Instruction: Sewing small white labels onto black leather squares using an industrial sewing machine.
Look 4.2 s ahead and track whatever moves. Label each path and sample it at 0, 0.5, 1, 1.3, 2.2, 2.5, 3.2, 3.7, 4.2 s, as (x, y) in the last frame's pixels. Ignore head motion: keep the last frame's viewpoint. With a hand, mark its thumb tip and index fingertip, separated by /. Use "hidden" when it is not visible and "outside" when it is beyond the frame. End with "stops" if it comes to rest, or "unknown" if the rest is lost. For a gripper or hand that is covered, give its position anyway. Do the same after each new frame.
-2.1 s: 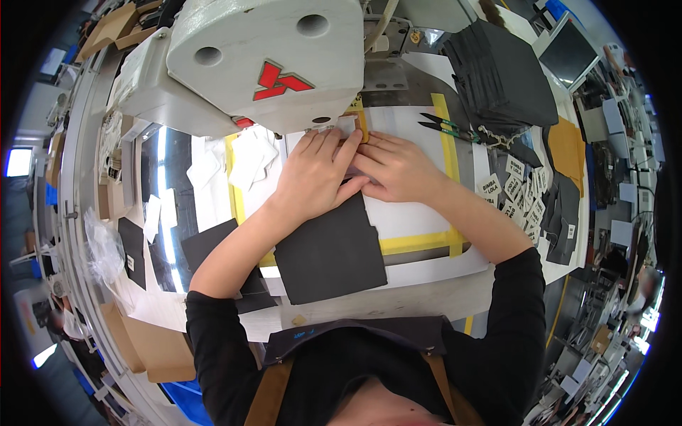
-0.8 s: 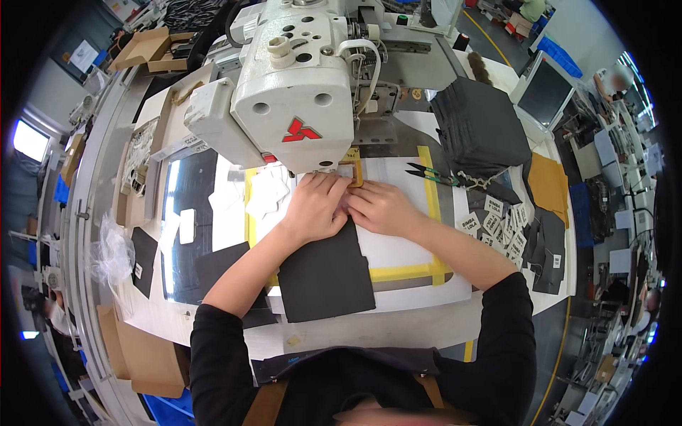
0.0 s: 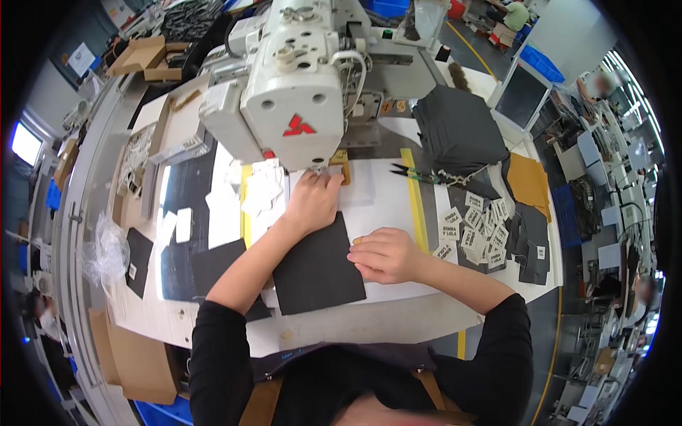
black leather square: (318, 264) (318, 264) (311, 251) (312, 252) (313, 254) (313, 253) (309, 248) (314, 254) (342, 257)
left hand: (330, 196)/(337, 182) (325, 200)/(339, 183) (325, 296)/(320, 284) (323, 290)/(316, 285) (318, 290)/(320, 286) (311, 291)/(318, 283) (302, 269)/(304, 262) (313, 286)/(315, 281) (332, 300)/(336, 296)
right hand: (357, 265)/(355, 259) (353, 302)/(346, 268) (351, 297)/(347, 271) (352, 281)/(349, 273) (354, 282)/(351, 276) (355, 283)/(351, 276) (349, 263)/(349, 220) (358, 227)/(342, 244) (376, 274)/(354, 240)

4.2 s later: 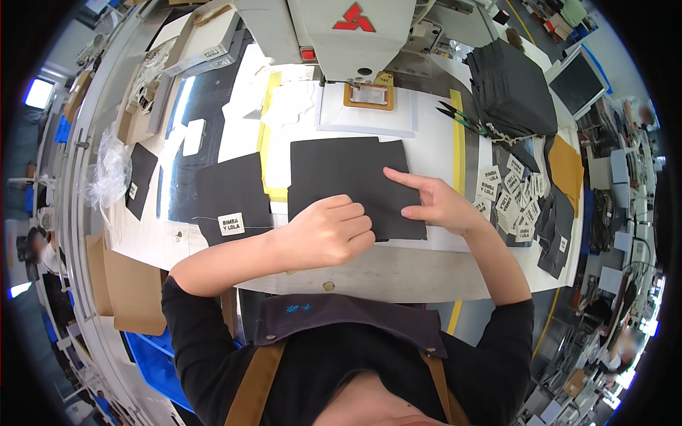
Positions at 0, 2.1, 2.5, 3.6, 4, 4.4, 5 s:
black leather square: (373, 190) (404, 189) (405, 178) (424, 127) (393, 116) (370, 107) (366, 106)
left hand: (352, 237)/(358, 233) (395, 152)/(387, 103) (398, 239)/(429, 208) (375, 154)/(386, 148) (345, 141)/(355, 132) (336, 135)/(340, 116) (329, 136)/(320, 121)
right hand: (405, 217)/(386, 175) (429, 218)/(428, 176) (433, 216)/(435, 171) (454, 150)/(459, 112) (425, 134)/(430, 93) (405, 148)/(397, 130) (404, 146)/(397, 128)

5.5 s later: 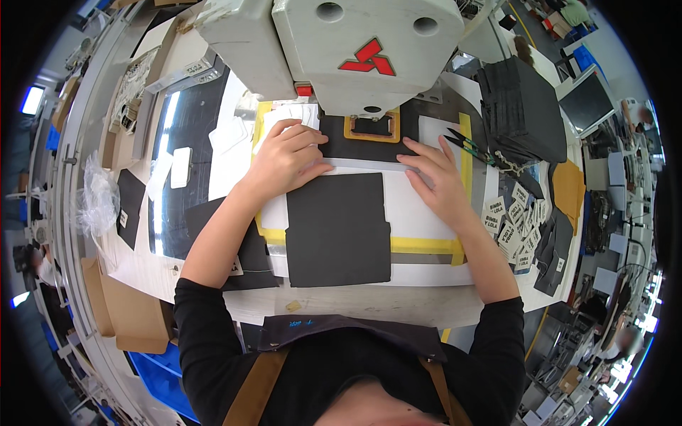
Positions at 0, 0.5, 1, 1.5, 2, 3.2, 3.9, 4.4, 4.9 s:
white printed brand label: hidden hidden hidden hidden hidden hidden (496, 224) (436, 205) (378, 139)
left hand: (325, 166)/(314, 159) (326, 166)/(314, 157) (323, 165)/(314, 159) (324, 164)/(314, 159) (323, 165)/(314, 159) (323, 165)/(319, 158) (316, 159)/(313, 151) (364, 188)/(386, 184) (348, 150)/(357, 143)
right hand: (409, 174)/(402, 160) (409, 174)/(402, 162) (411, 177)/(411, 164) (427, 169)/(416, 156) (425, 172)/(414, 166) (416, 174)/(412, 162) (489, 235)/(494, 224) (442, 194)/(446, 189) (373, 132)/(377, 127)

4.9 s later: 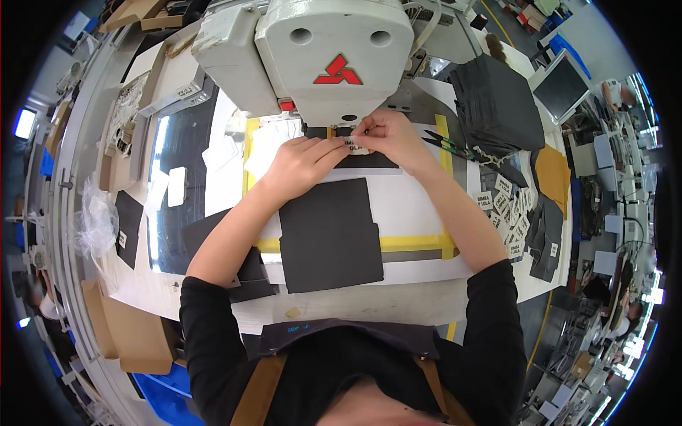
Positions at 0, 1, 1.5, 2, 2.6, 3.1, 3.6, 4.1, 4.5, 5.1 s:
white printed brand label: (359, 147) (349, 137) (350, 138) (344, 137) (347, 137) (346, 136) (346, 134) (349, 127) (333, 137) (333, 137)
left hand: (332, 160)/(340, 152) (347, 177)/(350, 146) (348, 179)/(347, 142) (333, 175)/(318, 124) (333, 176)/(316, 126) (328, 173)/(315, 126) (318, 156)/(314, 128) (306, 139)/(302, 130) (307, 138)/(300, 134) (306, 159)/(314, 142)
right hand: (354, 141)/(358, 137) (363, 145)/(365, 136) (370, 161)/(360, 146) (363, 161)/(344, 142) (363, 160)/(344, 142) (363, 161)/(344, 143) (364, 156)/(345, 141) (366, 145)/(349, 132) (374, 150)/(360, 139) (361, 170)/(346, 158)

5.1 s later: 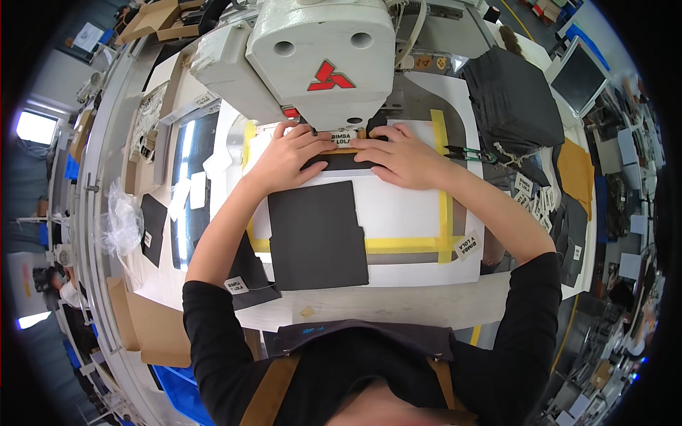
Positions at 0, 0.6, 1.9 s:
left hand: (321, 161)/(329, 145) (326, 161)/(345, 147) (330, 159)/(344, 148)

